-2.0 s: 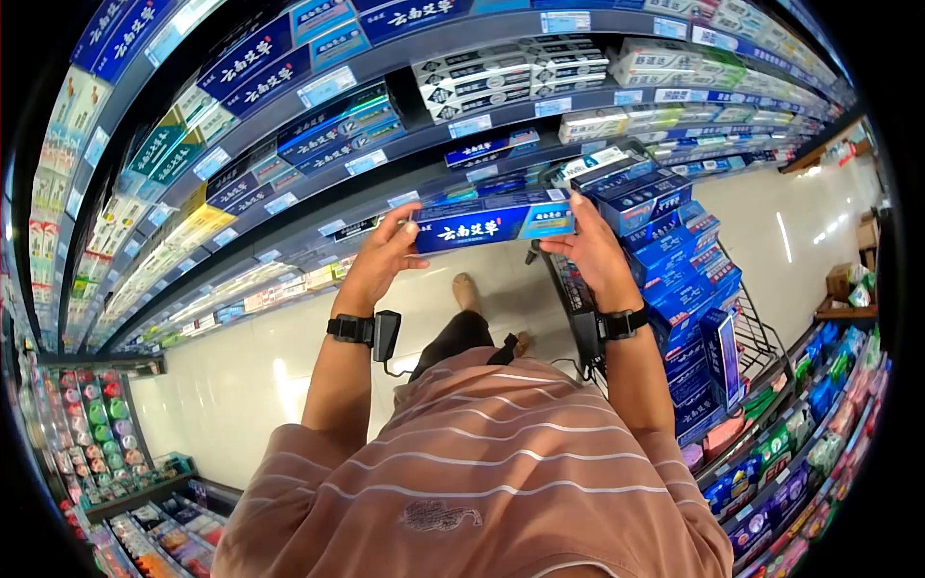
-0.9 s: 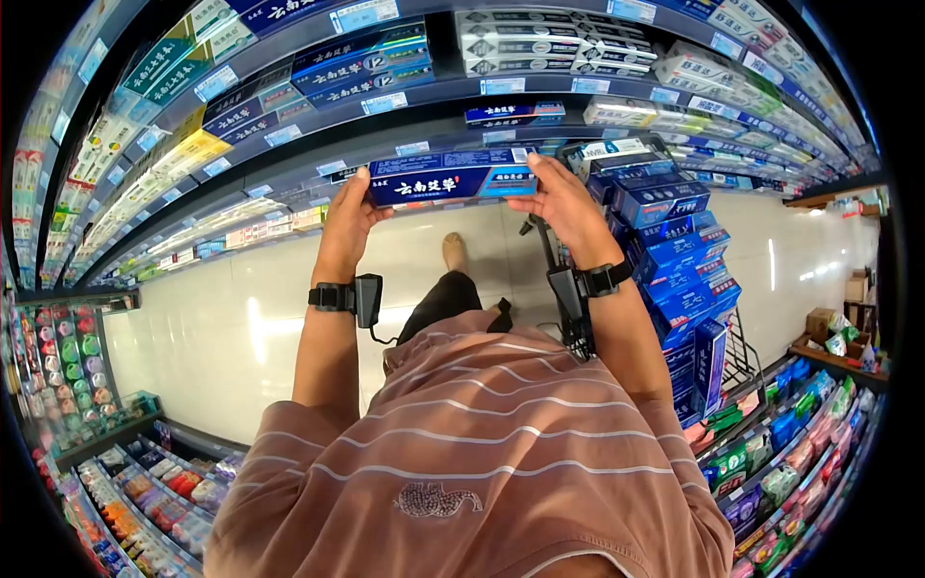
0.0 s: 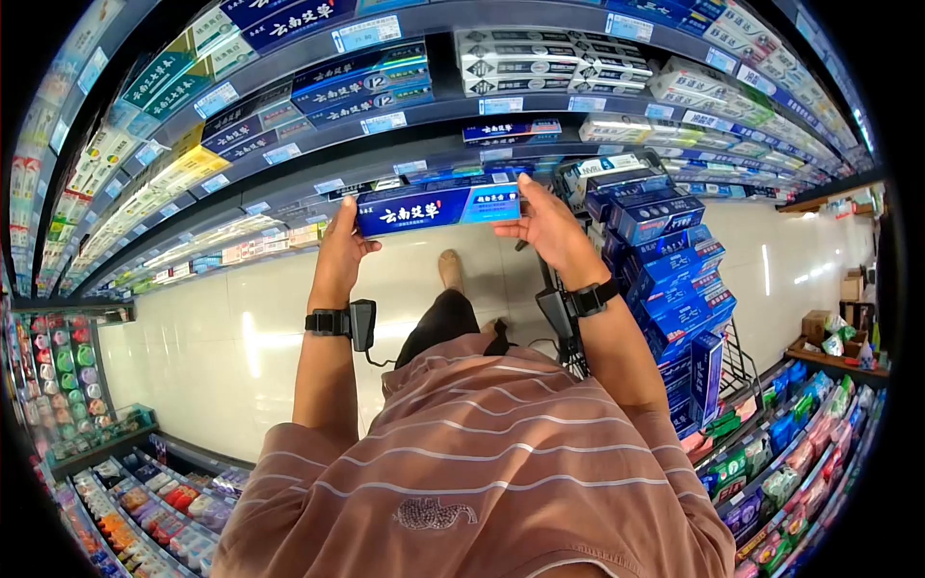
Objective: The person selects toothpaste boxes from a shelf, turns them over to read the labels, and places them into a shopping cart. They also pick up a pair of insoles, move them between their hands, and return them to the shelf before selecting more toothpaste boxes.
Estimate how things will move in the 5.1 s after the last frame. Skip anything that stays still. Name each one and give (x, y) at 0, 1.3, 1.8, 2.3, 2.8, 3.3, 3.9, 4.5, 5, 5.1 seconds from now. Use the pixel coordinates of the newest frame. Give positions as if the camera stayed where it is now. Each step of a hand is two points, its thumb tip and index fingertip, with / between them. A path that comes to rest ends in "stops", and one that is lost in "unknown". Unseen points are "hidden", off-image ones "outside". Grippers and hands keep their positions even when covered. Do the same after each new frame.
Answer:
blue toothpaste box: (438, 207) (368, 99) (366, 97) (420, 174) (486, 188) (510, 149) (513, 169) (517, 149) (517, 136) (516, 134)
left hand: (347, 197)/(370, 202) (289, 110)/(304, 106) (288, 111)/(303, 110) (347, 176)/(360, 179) (430, 193)/(430, 198) (467, 152)/(464, 155) (466, 175)/(466, 177) (471, 155)/(465, 158) (481, 140)/(467, 135) (482, 139)/(468, 135)
right hand: (524, 176)/(502, 185) (445, 77)/(439, 80) (443, 75)/(439, 79) (492, 148)/(483, 156) (552, 172)/(537, 177) (559, 145)/(556, 147) (548, 167)/(555, 170) (552, 147)/(560, 150) (552, 135)/(561, 140) (551, 134)/(560, 138)

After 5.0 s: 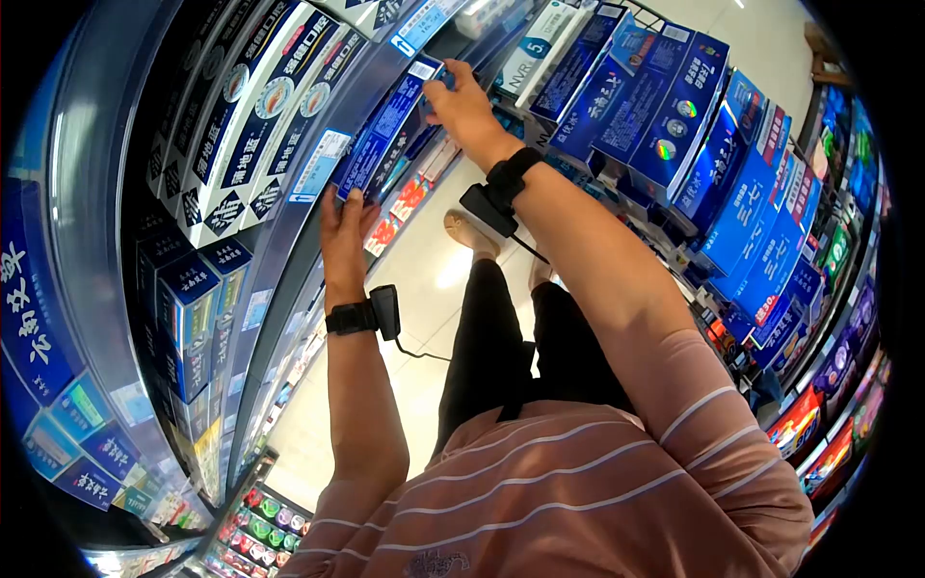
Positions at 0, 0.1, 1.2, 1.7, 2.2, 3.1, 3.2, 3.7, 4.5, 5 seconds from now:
blue toothpaste box: (387, 129) (384, 128) (383, 123) (390, 117) (381, 119) (382, 117) (386, 122) (380, 127) (359, 122) (356, 123)
left hand: (353, 193)/(338, 184) (353, 191)/(338, 184) (346, 184)/(332, 177) (338, 172)/(305, 172) (339, 148)/(319, 139) (360, 177)/(335, 167) (352, 178)/(332, 171) (325, 182)/(348, 184) (331, 183)/(359, 187) (323, 184)/(343, 197)
right hand: (428, 83)/(445, 67) (424, 81)/(441, 64) (429, 87)/(438, 72) (438, 94)/(451, 71) (456, 162)/(462, 138) (469, 207)/(467, 192) (469, 208)/(468, 194) (468, 208)/(467, 196) (472, 212)/(468, 202) (476, 217)/(470, 209)

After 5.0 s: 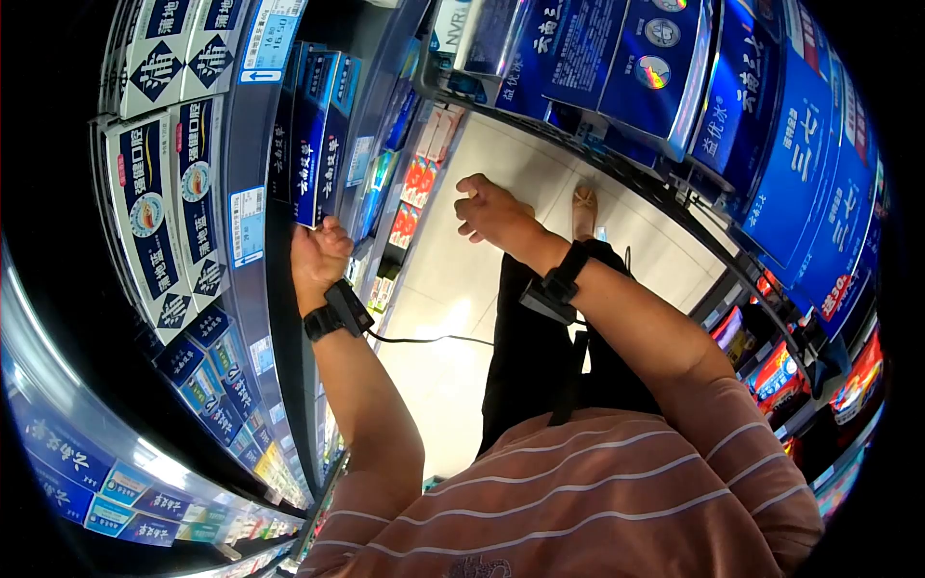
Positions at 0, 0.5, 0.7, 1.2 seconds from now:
blue toothpaste box: (311, 140) (306, 136) (305, 138) (310, 114)
left hand: (300, 212)/(320, 220) (303, 212)/(322, 227) (320, 193)/(281, 198) (344, 136)/(270, 124)
right hand: (461, 206)/(458, 195) (467, 211)/(465, 200) (468, 211)/(467, 201) (479, 210)/(476, 203)

